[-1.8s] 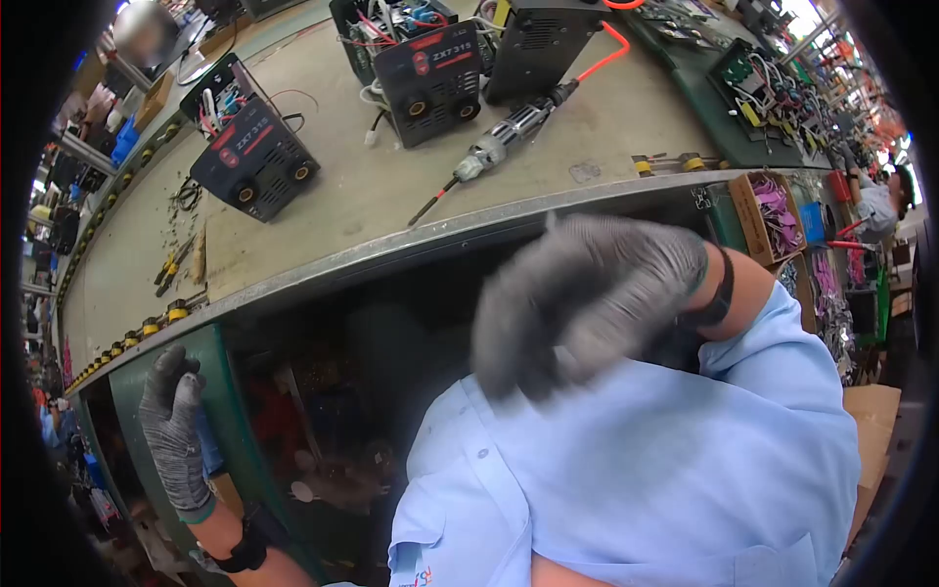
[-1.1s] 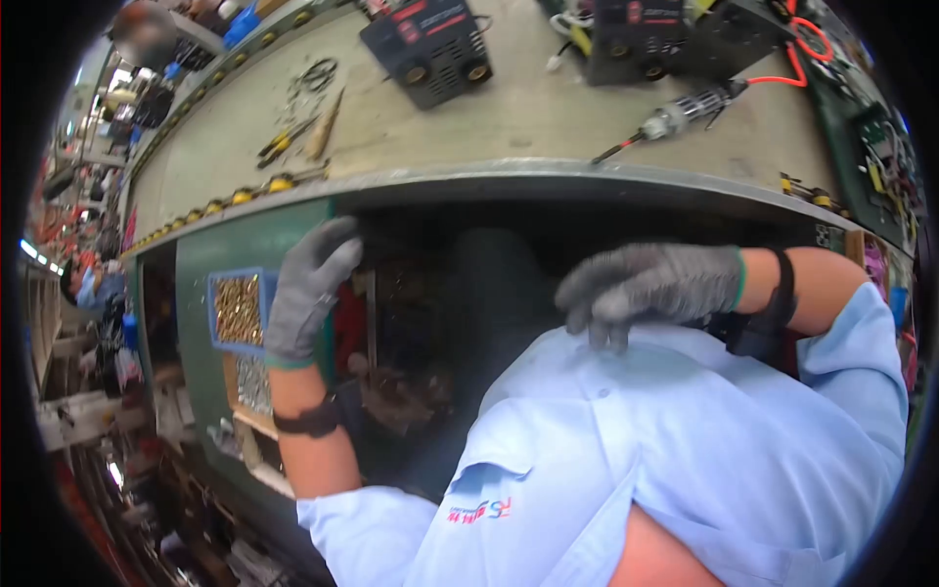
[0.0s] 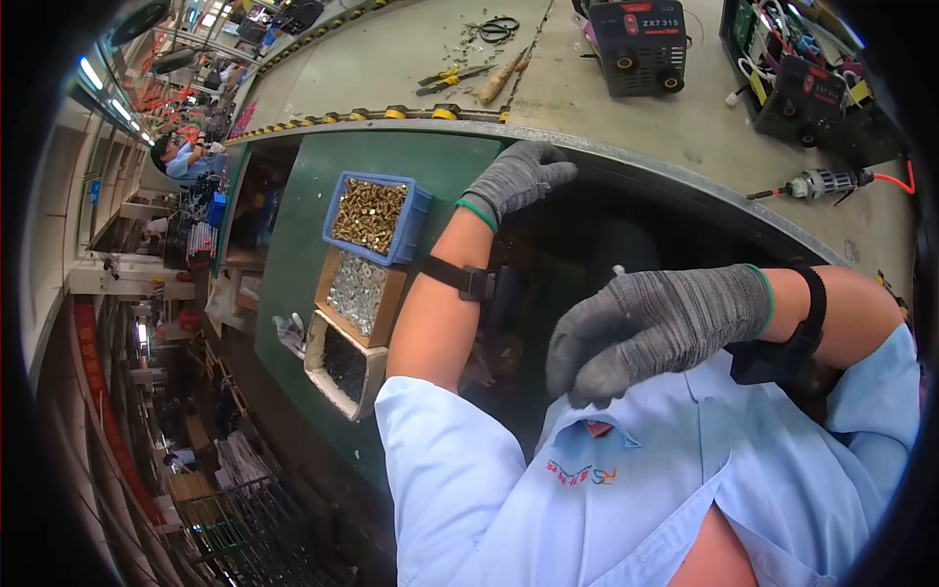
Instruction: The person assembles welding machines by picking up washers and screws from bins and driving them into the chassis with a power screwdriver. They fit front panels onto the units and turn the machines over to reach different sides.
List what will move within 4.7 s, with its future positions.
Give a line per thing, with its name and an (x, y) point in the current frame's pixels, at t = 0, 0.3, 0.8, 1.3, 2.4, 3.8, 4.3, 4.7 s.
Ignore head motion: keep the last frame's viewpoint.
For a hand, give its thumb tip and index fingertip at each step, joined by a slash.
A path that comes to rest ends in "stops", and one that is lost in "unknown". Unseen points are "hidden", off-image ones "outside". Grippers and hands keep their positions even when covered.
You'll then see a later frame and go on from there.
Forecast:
left hand: (572, 173)/(559, 167) (547, 136)/(545, 141) (572, 33)/(570, 40) outside outside outside outside outside
right hand: (589, 393)/(566, 386) (611, 426)/(603, 419) (529, 404)/(493, 374) (405, 321)/(349, 282) (512, 200)/(409, 207) (615, 352)/(612, 335) outside (571, 443)/(569, 427)

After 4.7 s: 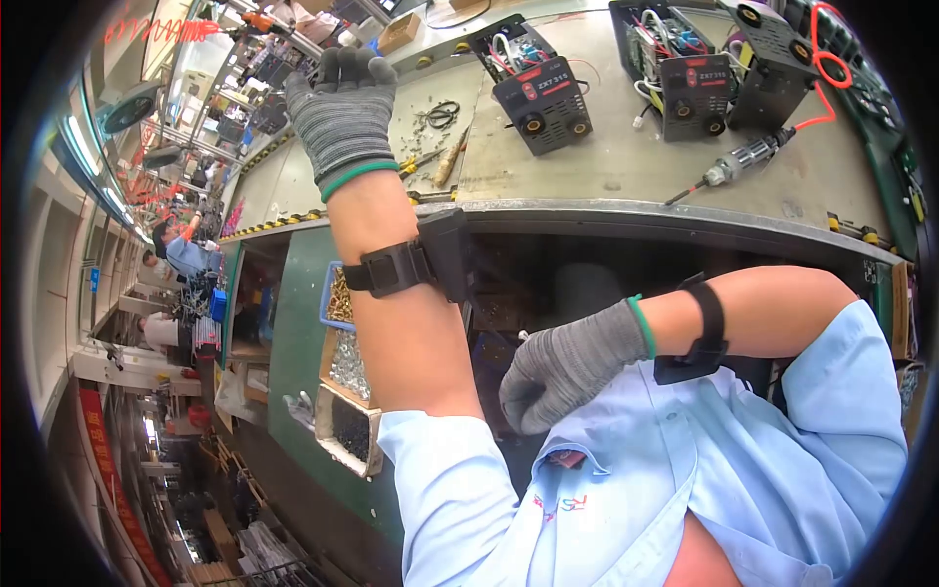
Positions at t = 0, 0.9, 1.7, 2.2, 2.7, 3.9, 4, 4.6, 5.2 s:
pneumatic screwdriver with orange hose: (744, 158) (744, 158) (744, 158) (744, 158) (744, 158) (810, 206) (832, 215) (899, 285) (899, 243)
black ZX7 welding machine: (678, 73) (678, 73) (678, 73) (678, 73) (678, 73) (671, 70) (670, 71) (659, 66) (651, 73)
left hand: (288, 80)/(329, 58) (347, 66)/(379, 64) (392, 85)/(411, 89) (444, 76)/(446, 79) (496, 153)/(484, 158) (682, 103)/(662, 102) (672, 95)/(658, 101) (670, 95)/(633, 88) (772, 62)/(749, 59)
right hand: (526, 436)/(528, 428) (412, 524)/(424, 548) (390, 506)/(395, 503) (431, 374)/(427, 378) (639, 271)/(619, 276) (821, 228)/(812, 188) (845, 240)/(838, 200) (906, 308)/(883, 283) (904, 266)/(882, 242)

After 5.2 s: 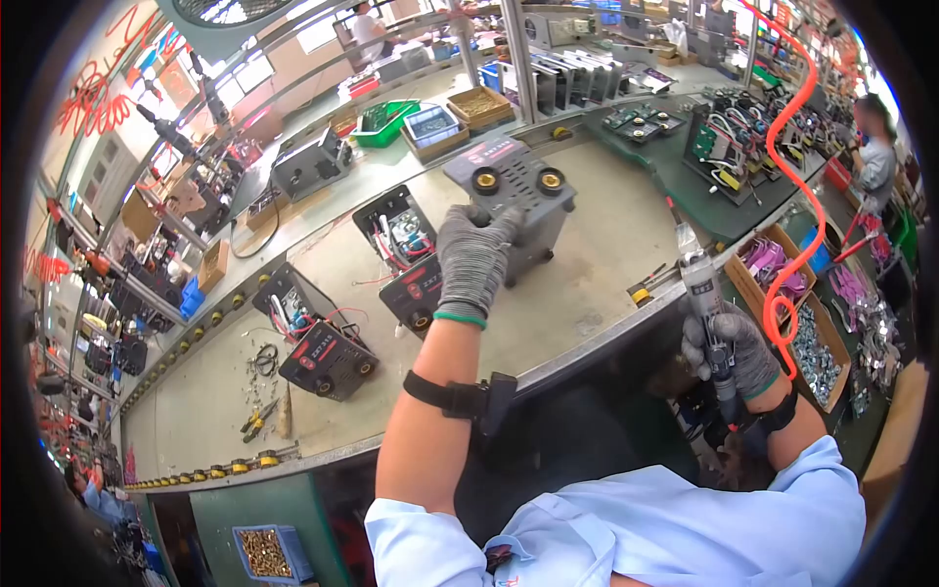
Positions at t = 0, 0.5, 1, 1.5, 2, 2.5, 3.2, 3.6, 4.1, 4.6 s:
pneumatic screwdriver with orange hose: (704, 298) (649, 280) (607, 269) (588, 276) (610, 245) (624, 299) (573, 338) (568, 338) stops
black ZX7 welding machine: (514, 205) (545, 250) (512, 219) (513, 224) (504, 224) stops
brass screws: hidden hidden hidden hidden hidden hidden (263, 563) (255, 564) (264, 563) (252, 578)
left hand: (509, 212)/(487, 222) (577, 338)/(562, 313) (466, 304)/(458, 290) (460, 174)/(452, 180) (441, 219)/(414, 207) (269, 544)/(256, 536) (253, 556)/(249, 550) (232, 561)/(244, 555) (255, 558)/(252, 549) (217, 566)/(232, 565)
right hand: (718, 322)/(685, 308) (662, 276)/(634, 279) (613, 260)/(589, 265) (596, 269)/(564, 265) (618, 231)/(601, 234) (628, 309)/(604, 293) (571, 363)/(565, 342) (566, 359)/(565, 352) (566, 361)/(560, 344) (568, 362)/(560, 345)

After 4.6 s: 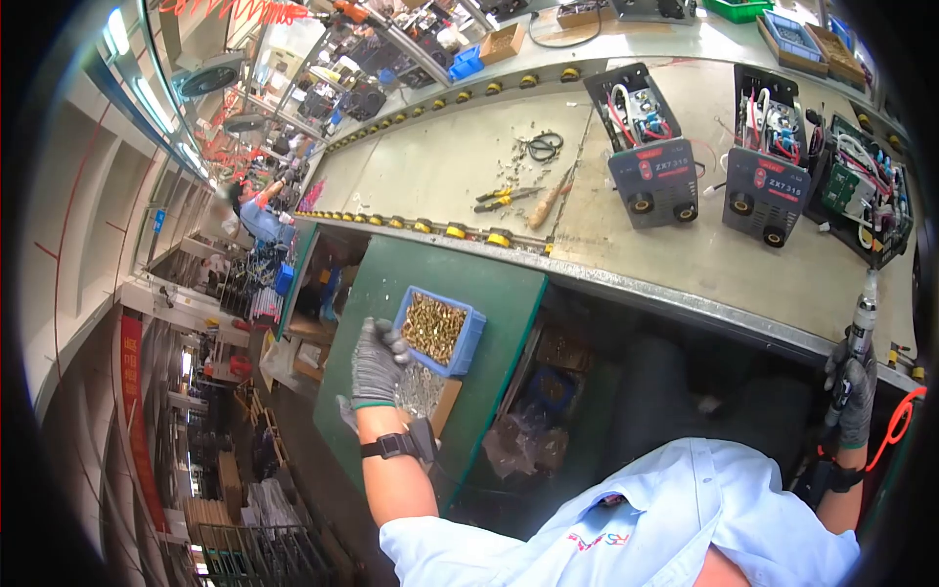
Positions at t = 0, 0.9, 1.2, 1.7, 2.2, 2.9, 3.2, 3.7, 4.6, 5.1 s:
pneumatic screwdriver with orange hose: (857, 340) (853, 344) (854, 342) (856, 345) (857, 342) (858, 339) (863, 348) (816, 410) (791, 401) (793, 397)
brass screws: (396, 348) (382, 390) (379, 401) hidden hidden hidden hidden (741, 269) stops
silver washers: hidden (398, 383) (386, 408) (388, 407) hidden hidden hidden (757, 276) stops
left hand: (366, 321)/(386, 326) (370, 380)/(386, 370) (356, 388)/(373, 388) (375, 392)/(381, 392) (375, 390)/(381, 393) (469, 336)/(465, 327) (741, 269)/(740, 262) (717, 264)/(718, 251) (740, 239)/(744, 243) (764, 262)/(756, 271)
right hand: (851, 362)/(845, 338) (848, 367)/(844, 337) (848, 365)/(842, 341) (848, 371)/(843, 339) (847, 370)/(846, 333) (850, 373)/(850, 330) (862, 379)/(853, 345) (826, 424)/(799, 415) (793, 427)/(775, 415) (800, 422)/(779, 418)

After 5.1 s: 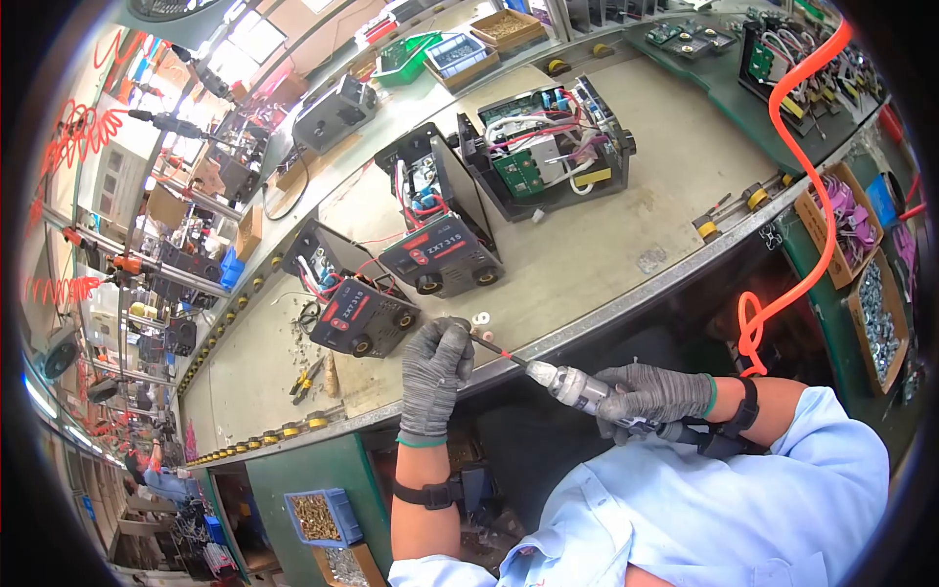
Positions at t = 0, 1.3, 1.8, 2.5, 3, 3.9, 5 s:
pneumatic screwdriver with orange hose: (587, 393) (641, 376) (662, 354) (651, 291) (619, 281) (620, 281) (600, 290)
brass screw: (469, 335) (530, 290) (544, 245) (566, 171) (563, 168) hidden hidden
left hand: (460, 324)/(468, 330) (486, 324)/(474, 318) (528, 246)/(530, 245) (566, 86)/(527, 64) (594, 94)/(543, 98) (602, 111)/(545, 93) (599, 110)/(544, 97)
right hand: (603, 413)/(596, 413) (651, 391)/(634, 394) (676, 371)/(651, 378) (655, 294)/(637, 311) (621, 286)/(611, 305) (622, 288)/(613, 305) (634, 244)/(570, 280)

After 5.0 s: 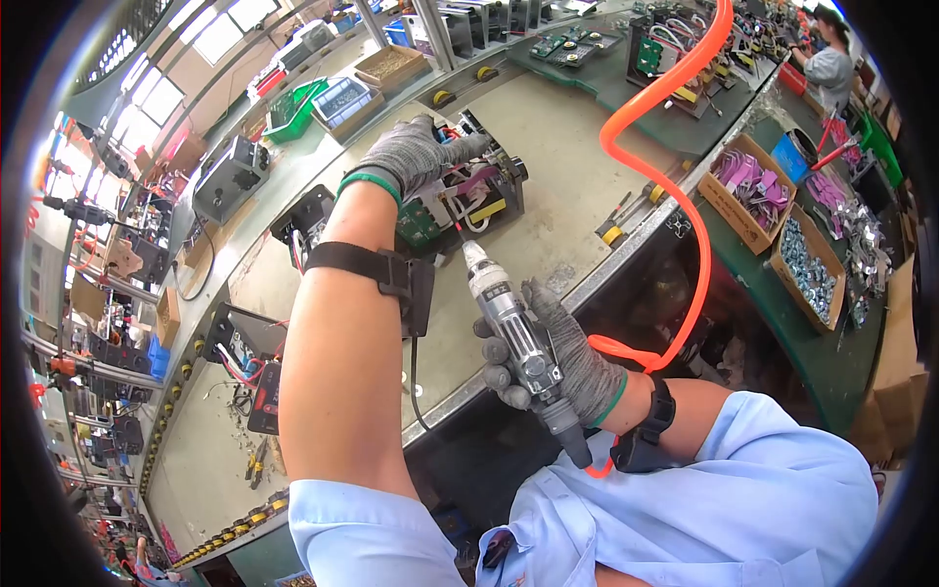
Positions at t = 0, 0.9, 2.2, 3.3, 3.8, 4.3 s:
pneumatic screwdriver with orange hose: (514, 330) (520, 331) (603, 295) (596, 266) (577, 238) (581, 226)
black ZX7 welding machine: (305, 227) (305, 227) (305, 227) (305, 227) (305, 227) (342, 275)
black ZX7 welding machine: (455, 188) (453, 191) (424, 162) stops
left hand: (484, 145)/(429, 139) (462, 136)/(417, 116) (340, 136)/(323, 125) (611, 484)/(599, 494) (478, 480)/(457, 473) (352, 319)/(317, 308)
right hand: (538, 277)/(482, 327) (537, 279)/(485, 327) (626, 305)/(590, 319) (617, 263)/(574, 273) (590, 232)/(556, 237) (592, 216)/(557, 226)

